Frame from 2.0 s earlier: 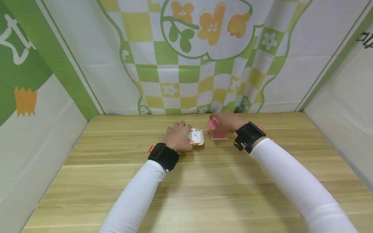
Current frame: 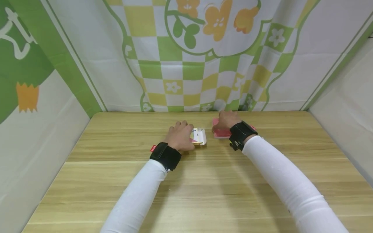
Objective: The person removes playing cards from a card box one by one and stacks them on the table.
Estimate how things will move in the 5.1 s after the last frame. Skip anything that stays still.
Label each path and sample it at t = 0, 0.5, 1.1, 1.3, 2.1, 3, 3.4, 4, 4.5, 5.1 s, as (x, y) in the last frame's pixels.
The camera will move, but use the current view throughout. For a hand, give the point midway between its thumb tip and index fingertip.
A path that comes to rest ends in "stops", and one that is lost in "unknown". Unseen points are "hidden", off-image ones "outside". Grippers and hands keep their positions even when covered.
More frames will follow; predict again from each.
right hand: (211, 126) (211, 127) (211, 127) (211, 127) (211, 129) (211, 122) (201, 128) (199, 137) (208, 137) (201, 138)

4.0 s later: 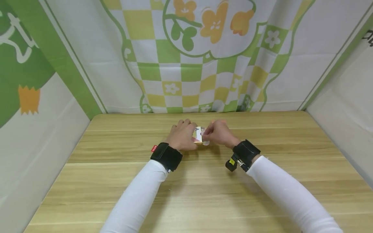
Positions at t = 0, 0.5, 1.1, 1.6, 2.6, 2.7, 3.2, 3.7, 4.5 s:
red-backed playing card: (203, 135) (205, 136) (205, 137) (216, 124) (215, 126) stops
right hand: (198, 137) (207, 138) (200, 139) (211, 127) stops

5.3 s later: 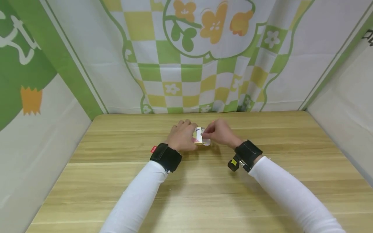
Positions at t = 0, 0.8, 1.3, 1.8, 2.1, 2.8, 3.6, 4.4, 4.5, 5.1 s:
red-backed playing card: (203, 135) (207, 136) (207, 137) (217, 128) (217, 123) (217, 128) (215, 126) stops
right hand: (197, 136) (204, 134) (202, 138) (209, 129) (211, 123) (210, 127) (211, 128) stops

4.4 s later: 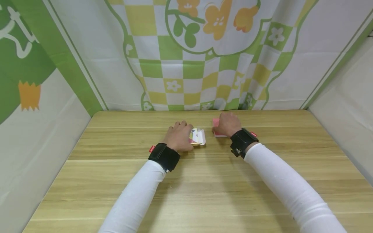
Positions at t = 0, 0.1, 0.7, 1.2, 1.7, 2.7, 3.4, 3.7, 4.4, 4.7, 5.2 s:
right hand: (212, 128) (212, 128) (212, 129) (212, 129) (211, 129) (211, 129) (212, 128) (213, 122) (197, 136) (198, 136) (205, 132)

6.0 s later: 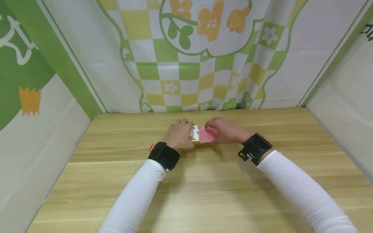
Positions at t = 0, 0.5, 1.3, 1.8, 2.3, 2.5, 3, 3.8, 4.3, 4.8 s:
red-backed playing card: (207, 134) (215, 120) (214, 122) (211, 123) (211, 123) (211, 123) (210, 123) (210, 124) (210, 124) (213, 127)
right hand: (203, 135) (211, 123) (211, 126) (210, 127) (210, 128) (210, 128) (210, 128) (209, 128) (209, 128) (209, 125)

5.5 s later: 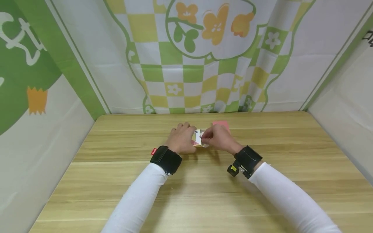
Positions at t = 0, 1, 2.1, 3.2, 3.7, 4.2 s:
red-backed playing card: (202, 137) (206, 138) (218, 125) stops
right hand: (196, 140) (206, 139) (214, 130) stops

